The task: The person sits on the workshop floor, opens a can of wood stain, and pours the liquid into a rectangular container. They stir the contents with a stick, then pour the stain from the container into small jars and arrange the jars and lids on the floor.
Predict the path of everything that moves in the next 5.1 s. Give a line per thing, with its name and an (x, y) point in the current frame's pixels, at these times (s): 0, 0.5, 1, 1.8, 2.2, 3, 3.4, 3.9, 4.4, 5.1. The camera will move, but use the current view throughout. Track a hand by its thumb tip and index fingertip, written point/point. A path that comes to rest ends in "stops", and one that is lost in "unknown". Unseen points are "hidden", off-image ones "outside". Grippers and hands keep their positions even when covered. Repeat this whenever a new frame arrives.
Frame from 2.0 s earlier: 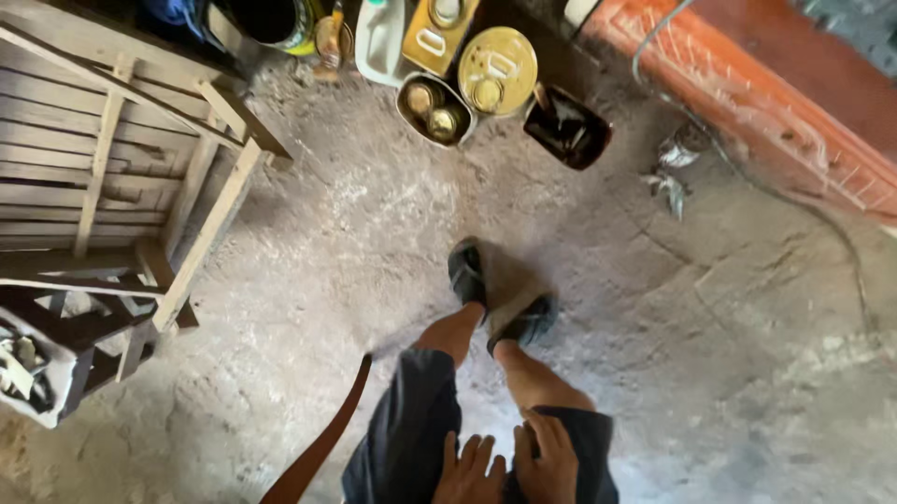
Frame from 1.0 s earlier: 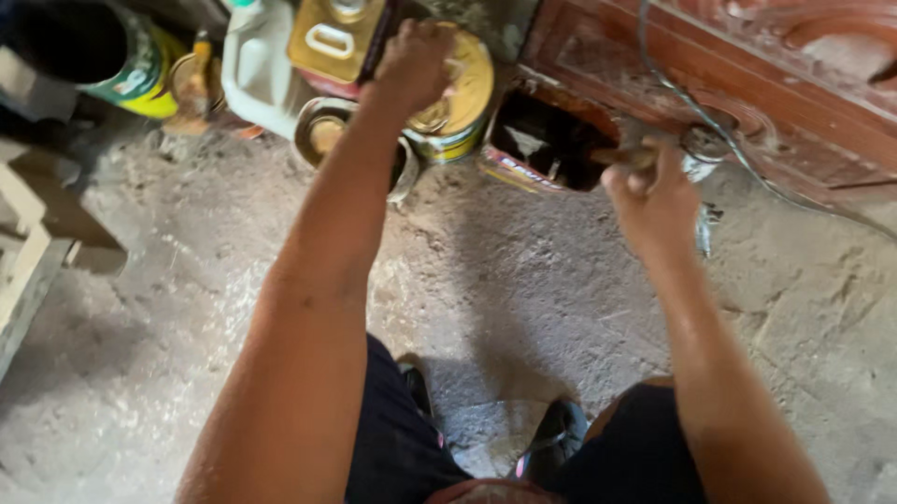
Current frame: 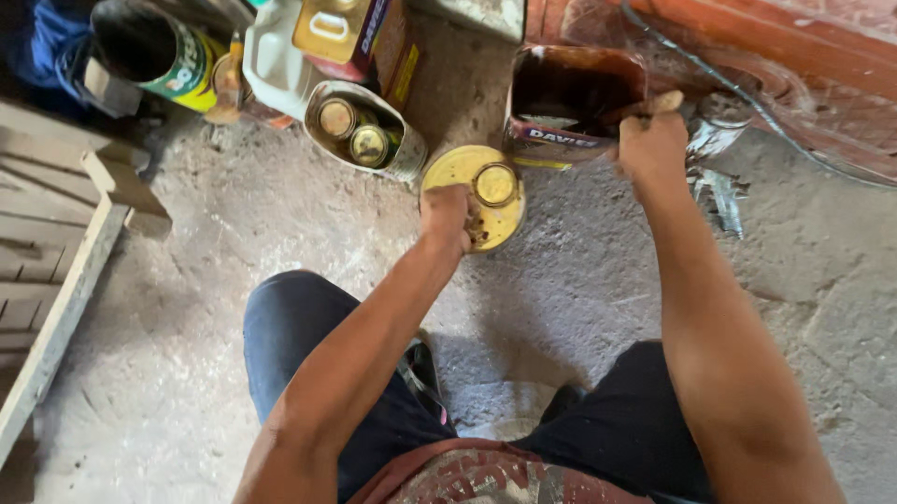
round green can with yellow top: (474, 199) (475, 207) (475, 207) (475, 207) (475, 207) (475, 207) (475, 207) (475, 207) (470, 210) (494, 263)
gold screw cap of round can: (495, 183) (506, 190) (513, 186) (510, 184) (510, 190) (543, 280) (542, 309) stops
cut-open rectangular tin container: (575, 105) (569, 108) (569, 107) (566, 106) (567, 111) (556, 108) (555, 111) (553, 106) (553, 106) (538, 132)
stained wooden stirring stick: (642, 109) (631, 118) (640, 111) (640, 98) (648, 101) (614, 104) (608, 105) (586, 122) stops
left hand: (467, 183)/(472, 190) (512, 211)/(489, 165) (515, 215)/(499, 186) (506, 212)/(503, 191) (505, 210)/(494, 191) (543, 277)/(538, 278) (497, 302)/(492, 304) (428, 240)/(464, 212) (453, 241)/(467, 228) (550, 334)/(522, 288)
right hand: (633, 121)/(628, 124) (625, 120)/(639, 113) (633, 103)/(646, 116) (637, 105)/(646, 102) (634, 102)/(646, 104) (628, 91)/(637, 93) (625, 97)/(632, 92) (652, 80)/(677, 49) (602, 97)/(612, 92) (587, 136)/(601, 142)

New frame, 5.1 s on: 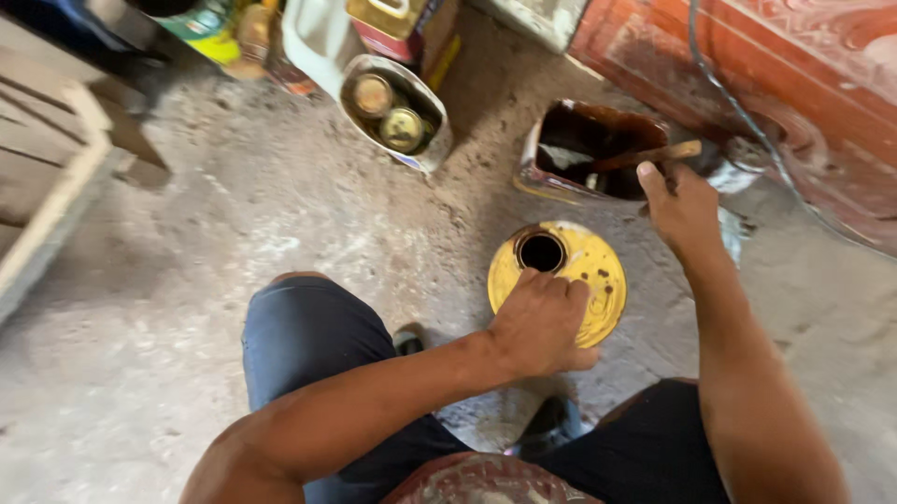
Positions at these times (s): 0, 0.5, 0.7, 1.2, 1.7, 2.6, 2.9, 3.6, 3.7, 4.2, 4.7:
round green can with yellow top: (558, 280) (620, 242) (658, 250) (727, 216) (745, 234) (680, 267) (673, 234) (734, 216) (740, 225) (751, 218) (768, 220)
left hand: (591, 355)/(570, 307) (678, 333)/(651, 288) (704, 324)/(673, 276) (804, 254)/(737, 203) (787, 279)/(759, 239) (763, 384)/(810, 340) (718, 324)/(714, 280) (777, 245)/(730, 199) (775, 229)/(728, 190) (775, 182)/(723, 157) (792, 179)/(734, 155)
right hand: (646, 168)/(652, 176) (734, 274)/(728, 275) (677, 287)/(671, 283) (806, 329)/(817, 321) (805, 292)/(800, 287) (623, 310)/(628, 271) outside (826, 333)/(821, 321) (841, 325)/(840, 316) (877, 297)/(889, 296) outside

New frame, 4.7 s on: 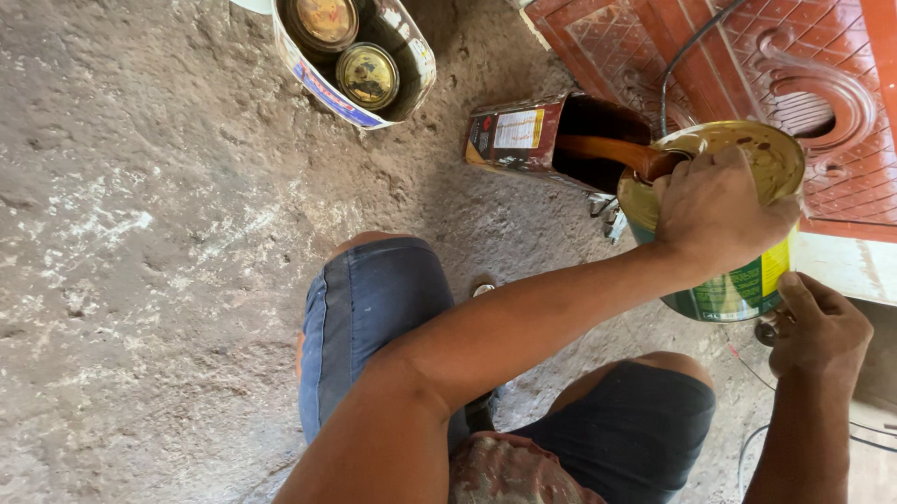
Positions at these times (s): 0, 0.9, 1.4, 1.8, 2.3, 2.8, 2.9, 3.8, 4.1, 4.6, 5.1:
round green can with yellow top: (715, 221) (721, 222) (727, 220) (730, 221) (746, 215) (748, 213) (748, 214) (743, 209) (730, 198) (694, 276) (537, 279)
left hand: (793, 209)/(732, 174) (789, 197)/(723, 165) (792, 190)/(718, 161) (795, 192)/(720, 159) (804, 189)/(731, 165) (806, 190)/(735, 161) (805, 189)/(734, 163) (799, 189)/(734, 170) (806, 229)/(752, 184) (715, 347)/(721, 313) (532, 327)/(544, 309)
right hand: (789, 280)/(789, 278) (801, 271)/(809, 272) (810, 267)/(815, 267) (811, 268)/(820, 266) (828, 274)/(838, 271) (833, 274)/(848, 268) (833, 274)/(847, 267) (828, 271)/(833, 260) (799, 266)/(791, 278) (703, 280)/(694, 268) (574, 261)/(583, 250)

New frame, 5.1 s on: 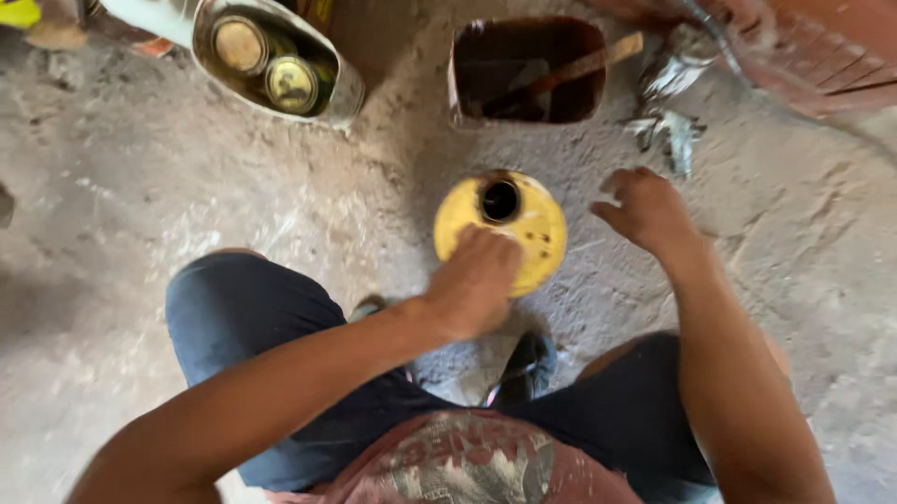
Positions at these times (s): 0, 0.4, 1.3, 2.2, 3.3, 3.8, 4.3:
round green can with yellow top: (500, 232) (419, 205) (423, 204) (439, 216) (250, 7) outside outside
gold screw cap of round can: (505, 262) (509, 268) (526, 188) (449, 188) outside hidden hidden
left hand: (502, 285)/(513, 265) (434, 266)/(436, 233) (418, 260)/(435, 231) (439, 262)/(447, 243) (291, 153)/(301, 73) unknown
right hand: (595, 206)/(609, 190) (505, 264)/(494, 254) (507, 203)/(511, 163) (456, 213)/(449, 198) (506, 112)/(500, 84) (578, 181)/(581, 143) (593, 222)/(596, 197)

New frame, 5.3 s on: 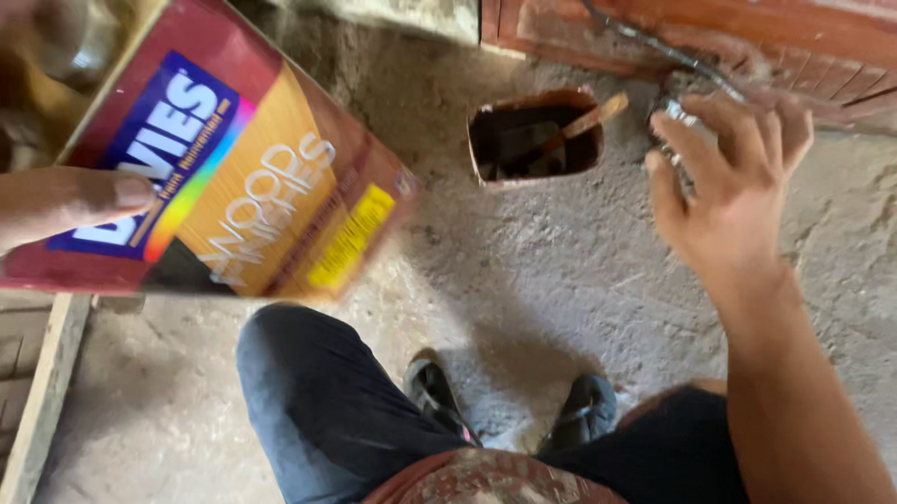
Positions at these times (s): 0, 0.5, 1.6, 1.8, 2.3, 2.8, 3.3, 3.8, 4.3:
rectangular Davies wood finish can: (224, 161) (489, 309) (546, 260) (553, 280) (561, 264) (561, 274) (558, 251) (681, 224) (707, 196)
silver screw cap of rectangular can: (67, 35) (493, 307) (560, 255) (567, 271) (570, 257) (637, 228) (620, 242) stops
left hand: (200, 161)/(156, 69) (463, 364)/(493, 284) (559, 297)/(533, 225) (567, 330)/(522, 247) (562, 318)/(544, 232) (551, 329)/(527, 239) (563, 309)/(506, 229) (650, 270)/(555, 197) (651, 192)/(573, 190)
right hand: (657, 154)/(666, 131) (530, 188)/(533, 178) (549, 276)/(574, 244) (548, 286)/(577, 256) (563, 274)/(581, 254) (618, 240)/(628, 213) (630, 223)/(634, 206) (761, 256)/(751, 249) (799, 209)/(826, 199)

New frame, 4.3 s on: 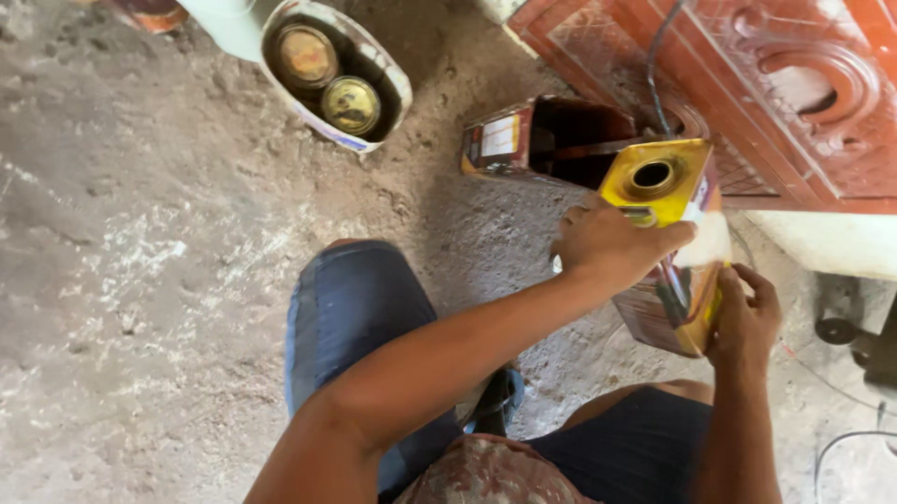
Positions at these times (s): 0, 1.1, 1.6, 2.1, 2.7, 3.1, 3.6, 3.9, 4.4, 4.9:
rectangular Davies wood finish can: (666, 245) (687, 228) (689, 226) (689, 224) (689, 221) (692, 223) (687, 219) (689, 219) (647, 214) (601, 257)
left hand: (687, 238)/(590, 211) (653, 185)/(641, 221) (654, 183)/(639, 227) (653, 182)/(636, 224) (650, 177)/(628, 221) (652, 177)/(613, 217) (643, 166)/(637, 203) (641, 165)/(643, 206) (677, 226)/(590, 180) (579, 311)/(585, 216)
right hand: (729, 273)/(735, 269) (760, 250)/(786, 251) (766, 249)/(797, 247) (766, 242)/(800, 239) (768, 242)/(802, 239) (770, 241)/(803, 239) (768, 236)/(804, 231) (771, 238)/(805, 233) (694, 266)/(689, 261) (596, 240)/(612, 218)

